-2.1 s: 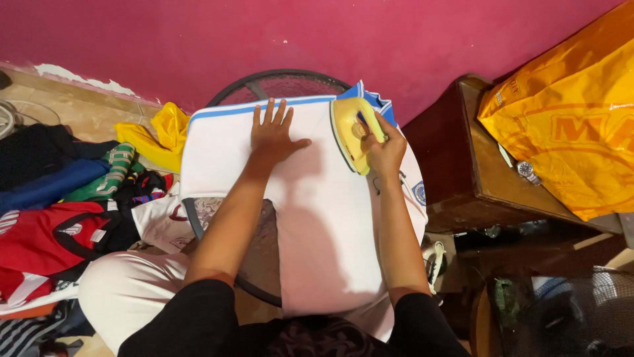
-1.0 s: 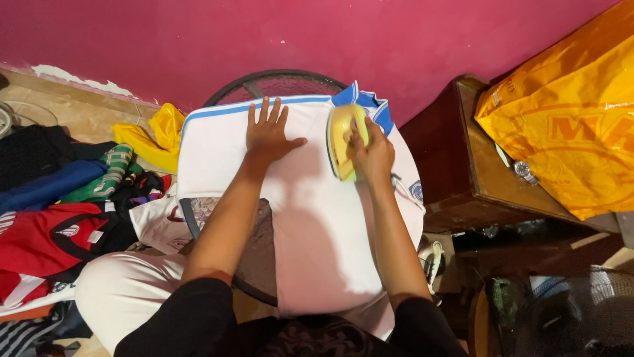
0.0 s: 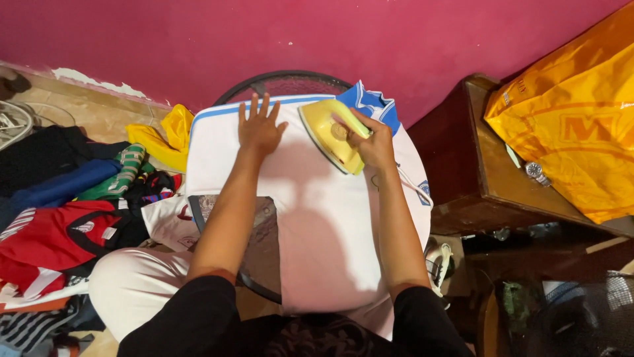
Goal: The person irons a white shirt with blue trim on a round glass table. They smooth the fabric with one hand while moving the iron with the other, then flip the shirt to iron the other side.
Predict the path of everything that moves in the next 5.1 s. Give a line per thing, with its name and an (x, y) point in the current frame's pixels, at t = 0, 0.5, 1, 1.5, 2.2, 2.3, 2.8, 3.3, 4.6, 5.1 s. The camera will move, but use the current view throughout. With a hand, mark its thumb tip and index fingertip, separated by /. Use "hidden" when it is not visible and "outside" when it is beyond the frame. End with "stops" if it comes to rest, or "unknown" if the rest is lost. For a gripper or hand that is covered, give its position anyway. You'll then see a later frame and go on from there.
yellow clothes iron: (335, 134) (338, 133) (322, 171) (326, 164) (316, 170) (319, 178) (314, 175) (327, 163) (304, 173) (334, 138)
left hand: (287, 122)/(277, 104) (268, 120)/(265, 105) (268, 121)/(266, 104) (266, 123)/(274, 111) (288, 139)/(279, 111) (287, 139)/(278, 111) (288, 137)/(278, 110) (287, 138)/(279, 110) (282, 130)/(280, 113) (270, 119)/(273, 110)
right hand: (347, 134)/(352, 108) (349, 135)/(355, 109) (342, 170)/(330, 149) (336, 157)/(336, 137) (294, 178)/(308, 166) (307, 197)/(317, 181) (297, 185)/(308, 172) (309, 153)/(322, 145) (285, 174)/(300, 161) (320, 112)/(344, 116)

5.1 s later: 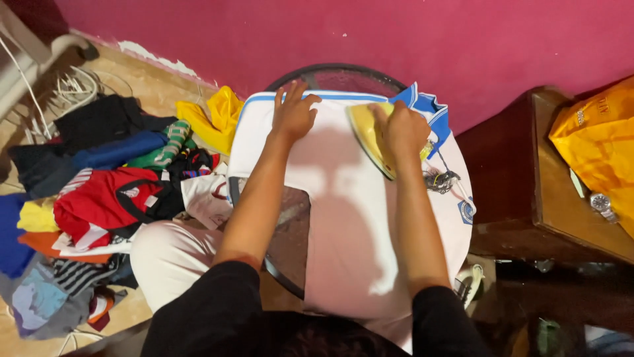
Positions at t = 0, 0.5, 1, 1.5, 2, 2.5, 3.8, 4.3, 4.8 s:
yellow clothes iron: (380, 138) (373, 125) (374, 114) (360, 121) (373, 121) (370, 125) (349, 147) (357, 149) (365, 137)
left hand: (315, 110)/(319, 101) (326, 124)/(313, 98) (329, 128)/(309, 95) (298, 97)/(299, 89) (298, 95)/(288, 81) (298, 95)/(287, 82) (299, 93)/(289, 83) stops
right hand: (370, 109)/(394, 117) (361, 105)/(374, 100) (366, 89)/(384, 91) (348, 99)/(356, 92) (362, 97)/(377, 99) (354, 111)/(362, 106) (334, 142)/(338, 130) (343, 145)/(351, 136) (349, 126)/(362, 117)

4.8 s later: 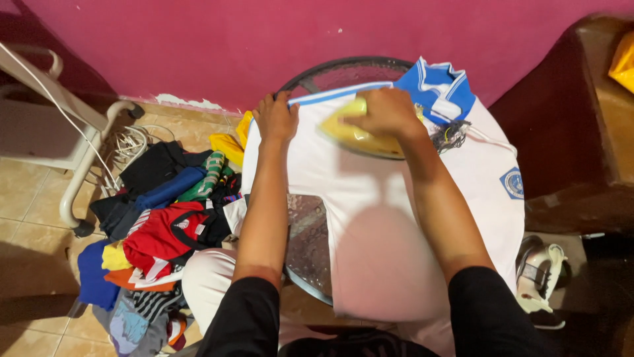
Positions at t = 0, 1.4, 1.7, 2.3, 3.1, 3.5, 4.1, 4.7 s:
yellow clothes iron: (365, 128) (375, 101) (362, 104) (390, 101) (404, 104) (429, 102) (447, 94) outside
white shirt with blue trim: (381, 188) (381, 188) (381, 188) (381, 188) (381, 188) (396, 177) (411, 173) (446, 161)
left hand: (296, 105)/(288, 97) (291, 105)/(285, 96) (293, 104)/(286, 96) (296, 104)/(287, 95) (298, 103)/(288, 95) (362, 142)/(350, 108) (345, 131)/(321, 95) (492, 275)/(506, 215)
right hand: (343, 121)/(358, 108) (353, 76)/(378, 69) (341, 78)/(366, 72) (375, 69)/(401, 65) (387, 75)/(414, 69) (411, 73)/(441, 66) (430, 65)/(455, 63) outside

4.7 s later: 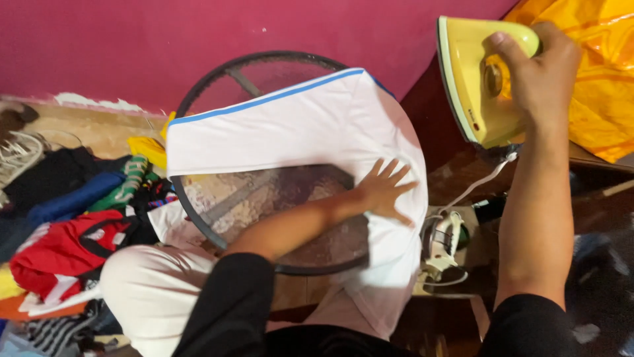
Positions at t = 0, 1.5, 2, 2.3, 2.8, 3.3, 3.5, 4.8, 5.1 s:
yellow clothes iron: (485, 79) (335, 124) (311, 136) (323, 124) (342, 141) (329, 141) (347, 135) (317, 147) (277, 159)
white shirt with blue trim: (369, 144) (348, 158) (350, 164) (350, 163) (364, 166) (358, 166) (364, 165) (351, 166) (353, 166)
left hand: (412, 229)/(418, 182) (211, 152)/(196, 137) (204, 178)/(183, 154) (200, 180)/(182, 156) (208, 179)/(180, 156) (198, 179)/(173, 158) (192, 179)/(144, 173) (194, 179)/(163, 164) (190, 181)/(160, 163)
right hand: (492, 35)/(504, 42) (309, 118)/(330, 109) (286, 140)/(296, 125) (291, 114)/(311, 111) (331, 140)/(338, 141) (320, 139)/(325, 140) (335, 134)/(344, 134) (291, 147)/(306, 138) (247, 152)/(266, 145)

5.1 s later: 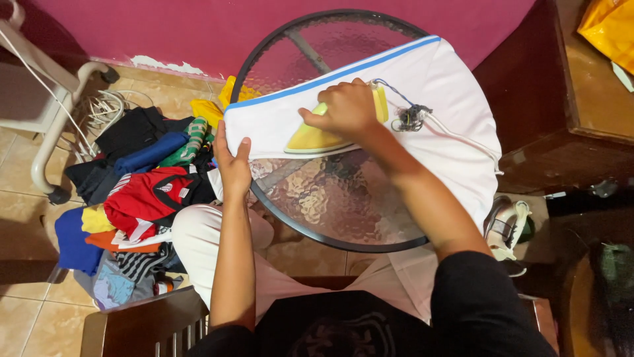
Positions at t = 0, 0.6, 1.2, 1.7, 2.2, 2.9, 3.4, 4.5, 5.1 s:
yellow clothes iron: (332, 124) (331, 129) (375, 111) (368, 101) (338, 124) (365, 97) (328, 101) (354, 96) (405, 80)
white shirt with blue trim: (411, 137) (411, 138) (412, 136) (417, 136) (421, 140) (419, 138) (418, 143) (424, 134) (406, 128)
left hand: (247, 140)/(220, 121) (248, 139)/(224, 120) (247, 137)/(224, 120) (241, 137)/(221, 121) (242, 139)/(221, 125) (244, 139)/(222, 117) (257, 142)/(232, 119) (284, 134)/(252, 111) (289, 130)/(260, 107)
right hand: (302, 115)/(322, 108) (298, 124)/(318, 115) (349, 102)/(357, 100) (337, 86)/(368, 75) (312, 129)/(333, 109) (334, 77)/(363, 73) (298, 79)/(325, 75) (325, 79)/(345, 69) (375, 67)/(399, 58)

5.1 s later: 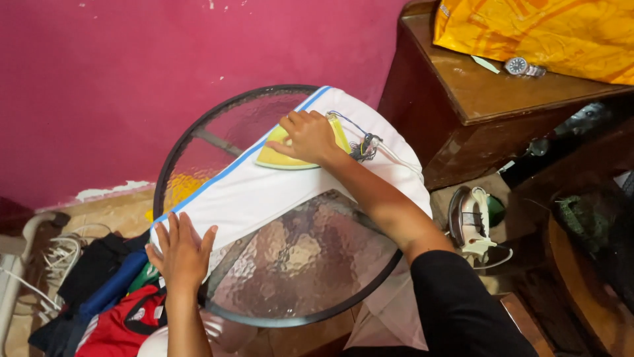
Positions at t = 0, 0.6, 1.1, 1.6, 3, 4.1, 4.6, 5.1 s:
yellow clothes iron: (300, 144) (328, 118) (333, 104) (327, 103) (253, 190) (195, 235) (210, 231) (208, 228)
white shirt with blue trim: (327, 178) (310, 169) (308, 152) (291, 166) (300, 186) (306, 173) (310, 166) (304, 172)
left hand: (214, 227)/(182, 216) (258, 215)/(237, 188) (336, 196)/(338, 169) (291, 226)/(281, 194) (187, 252)/(168, 256) (167, 265)/(171, 271) (165, 266)/(175, 271) (163, 267)/(170, 279)
right hand: (268, 144)/(287, 129) (298, 118)/(320, 106) (301, 106)/(318, 92) (299, 103)/(315, 93) (230, 195)/(248, 173) (164, 246)/(185, 221) (188, 248)/(201, 221) (182, 243)/(203, 218)

